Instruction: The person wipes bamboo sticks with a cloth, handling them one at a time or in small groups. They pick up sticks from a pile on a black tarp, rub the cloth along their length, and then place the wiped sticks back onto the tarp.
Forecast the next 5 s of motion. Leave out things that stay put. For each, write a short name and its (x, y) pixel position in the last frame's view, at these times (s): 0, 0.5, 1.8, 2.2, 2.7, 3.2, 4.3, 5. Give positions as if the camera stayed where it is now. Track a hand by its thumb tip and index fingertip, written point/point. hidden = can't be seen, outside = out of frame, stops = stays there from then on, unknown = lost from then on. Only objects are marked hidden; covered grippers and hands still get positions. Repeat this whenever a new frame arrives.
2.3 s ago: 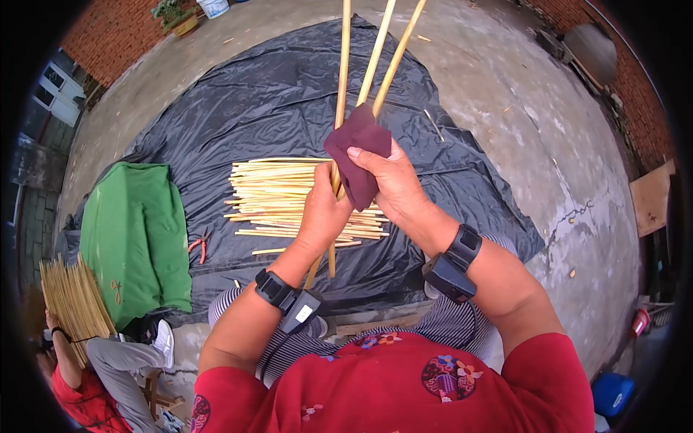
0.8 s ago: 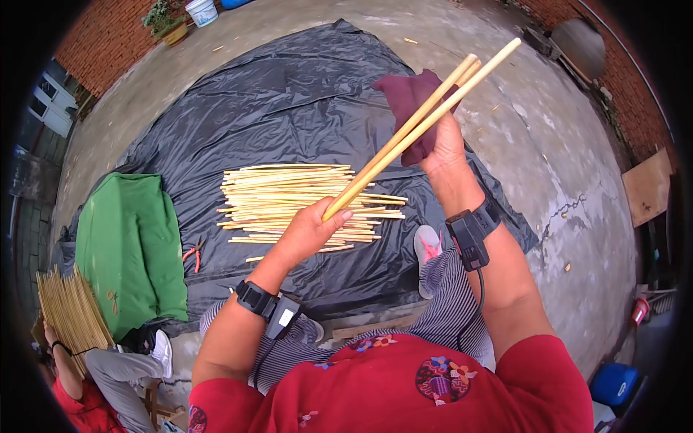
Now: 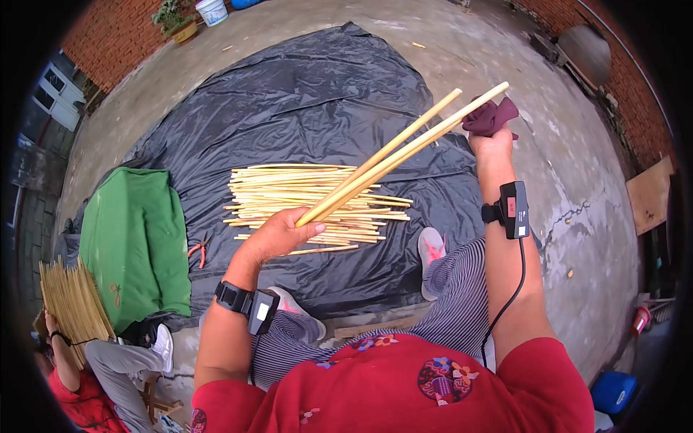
maroon cloth: (491, 117) (412, 118) (385, 126) (400, 122) (414, 118) (454, 110) (366, 138) (350, 160)
small bunch of bamboo sticks: (370, 173) (331, 146) (369, 151) (373, 150) (366, 159) (358, 165) (338, 158) (331, 154)
left hand: (322, 220)/(316, 225) (335, 189)/(331, 194) (359, 197)/(348, 178) (348, 204)/(340, 193) (342, 211)/(334, 211) (328, 216)/(319, 211) (350, 190)/(341, 182) (341, 182)/(344, 179)
right hand: (507, 116)/(495, 104) (435, 97)/(416, 93) (388, 115)/(387, 110) (403, 109)/(403, 101) (413, 108)/(411, 99) (456, 98)/(455, 95) (360, 129)/(362, 119) (342, 156)/(344, 143)

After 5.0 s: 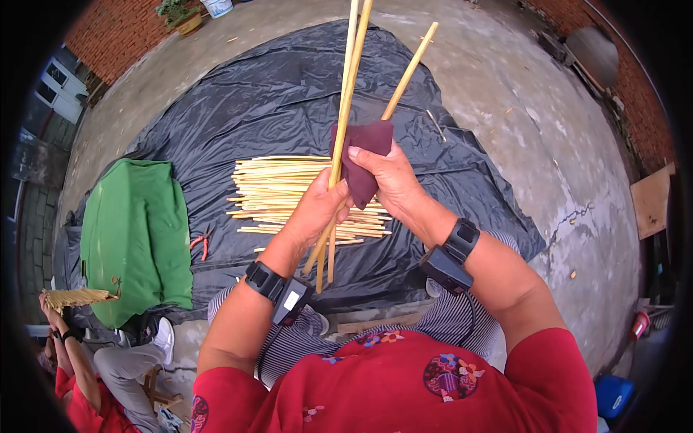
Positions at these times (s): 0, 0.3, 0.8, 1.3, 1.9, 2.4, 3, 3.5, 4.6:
maroon cloth: (363, 154) (374, 144) (474, 105) (415, 124) (385, 131) (452, 103) (499, 109) (420, 115) (427, 142)
small bunch of bamboo sticks: (343, 146) (359, 147) (367, 174) (338, 140) (385, 149) (403, 180) (367, 173) (360, 128) (370, 164)
left hand: (353, 176)/(355, 172) (364, 194)/(357, 184) (332, 213)/(320, 206) (347, 187)/(339, 191) (373, 195)/(357, 184) (383, 241)/(375, 244) (330, 206)/(318, 200) (362, 188)/(353, 194) (336, 192)/(325, 182)
right hand: (354, 149)/(357, 136) (373, 126)/(373, 115) (481, 93)/(482, 91) (437, 99)/(415, 94) (385, 115)/(391, 109) (468, 82)/(460, 80) (519, 96)/(511, 93) (456, 87)/(426, 80) (377, 166)/(375, 164)

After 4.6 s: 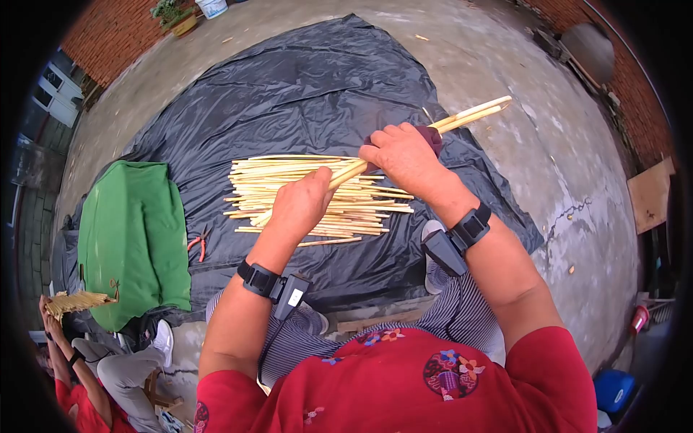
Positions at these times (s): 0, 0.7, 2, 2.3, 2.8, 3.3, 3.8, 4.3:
maroon cloth: (424, 137) (486, 116) (369, 132) (377, 131) (388, 130) (478, 105) (527, 123) (426, 112)
small bunch of bamboo sticks: (368, 160) (338, 159) (363, 125) (362, 127) (372, 137) (384, 158) (365, 163) (362, 130)
left hand: (334, 189)/(323, 179) (289, 207)/(281, 205) (365, 172)/(370, 181) (365, 170)/(368, 180) (367, 188)/(368, 196) (343, 225)/(339, 230) (316, 222)/(315, 227) (346, 178)/(345, 185)
right hand: (375, 162)/(373, 160) (486, 112)/(486, 99) (373, 131)/(372, 114) (379, 125)/(381, 114) (393, 112)/(388, 104) (487, 92)/(486, 90) (542, 120)/(541, 127) (449, 92)/(437, 87)

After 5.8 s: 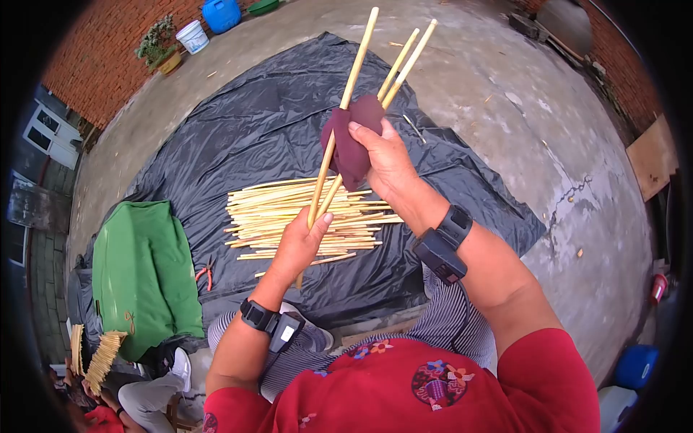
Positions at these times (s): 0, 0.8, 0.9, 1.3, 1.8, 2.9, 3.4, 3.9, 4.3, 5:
maroon cloth: (352, 139) (455, 104) (434, 108) (352, 134) (315, 169) (440, 104) (451, 99) (325, 158) (313, 160) (339, 141)
small bunch of bamboo sticks: (341, 160) (264, 185) (260, 178) (319, 162) (339, 157) (344, 184) (283, 185) (297, 165) (301, 156) (340, 170)
left hand: (328, 216)/(323, 218) (245, 236)/(238, 236) (249, 230)/(245, 231) (304, 206)/(298, 207) (329, 204)/(322, 196) (309, 251)/(299, 241) (280, 228)/(279, 231) (301, 203)/(305, 213) (310, 197)/(315, 205) (331, 224)/(333, 236)
right hand: (353, 123)/(355, 111) (459, 94)/(463, 90) (445, 95)/(445, 90) (356, 120)/(353, 112) (311, 168)/(316, 147) (446, 91)/(454, 87) (463, 89)/(466, 88) (335, 142)/(328, 139) (314, 156)/(309, 147) (340, 127)/(342, 118)

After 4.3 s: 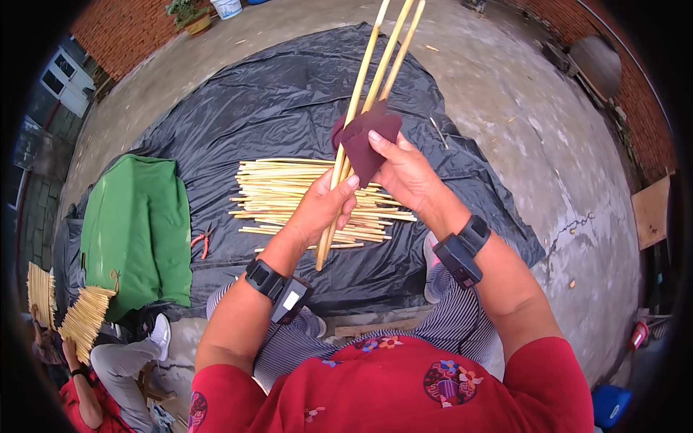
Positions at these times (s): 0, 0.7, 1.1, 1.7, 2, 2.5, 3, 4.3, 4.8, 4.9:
maroon cloth: (367, 139) (396, 126) (450, 112) (438, 110) (433, 112) (419, 121) (486, 116) (453, 175) (449, 179) (452, 173)
small bunch of bamboo sticks: (355, 132) (392, 155) (415, 137) (410, 130) (414, 130) (404, 137) (354, 159) (254, 387) (244, 376) hidden
left hand: (357, 176)/(358, 185) (373, 208)/(370, 221) (280, 155)/(309, 166) (291, 154)/(308, 172) (327, 174)/(311, 150) (328, 197)/(321, 183) (273, 201)/(272, 190) (275, 409)/(269, 411) (277, 408)/(257, 403) (275, 400)/(255, 396)
right hand: (373, 135)/(363, 126) (402, 113)/(402, 105) (455, 96)/(456, 95) (444, 94)/(445, 90) (438, 98)/(439, 92) (426, 104)/(432, 99) (496, 110)/(493, 107) (464, 160)/(452, 150) (460, 191)/(455, 155) (460, 171)/(455, 151)

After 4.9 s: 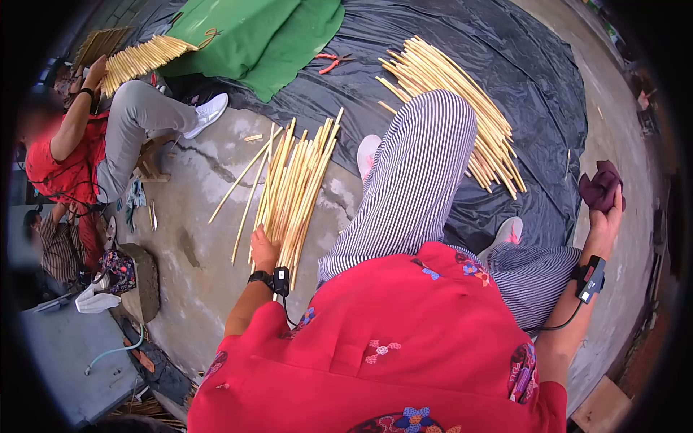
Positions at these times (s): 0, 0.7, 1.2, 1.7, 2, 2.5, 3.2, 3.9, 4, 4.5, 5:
maroon cloth: (601, 187) (608, 185) (600, 177) (598, 174) (593, 168) (591, 155) (593, 148) (599, 133) (616, 124) (593, 103) (580, 93)
small bunch of bamboo sticks: hidden hidden hidden (425, 125) (422, 131) (426, 141) hidden (564, 85) (561, 86) (566, 115) (565, 101)
left hand: (278, 242)/(262, 225) (335, 202)/(334, 199) (382, 141)/(383, 129) (409, 114)/(419, 105) (408, 120)/(413, 116) (402, 132)/(403, 129) outside (575, 114)/(568, 111) (570, 118)/(565, 115) (574, 148)/(570, 144) (567, 144)/(567, 142)
right hand: (609, 191)/(610, 179) (628, 188)/(622, 175) (622, 182)/(615, 168) (615, 174)/(603, 161) (613, 169)/(601, 155) (609, 153)/(602, 143) (609, 144)/(601, 135) (616, 136)/(610, 127) (621, 122)/(617, 114) (582, 93)/(600, 87) (584, 102)/(584, 97)

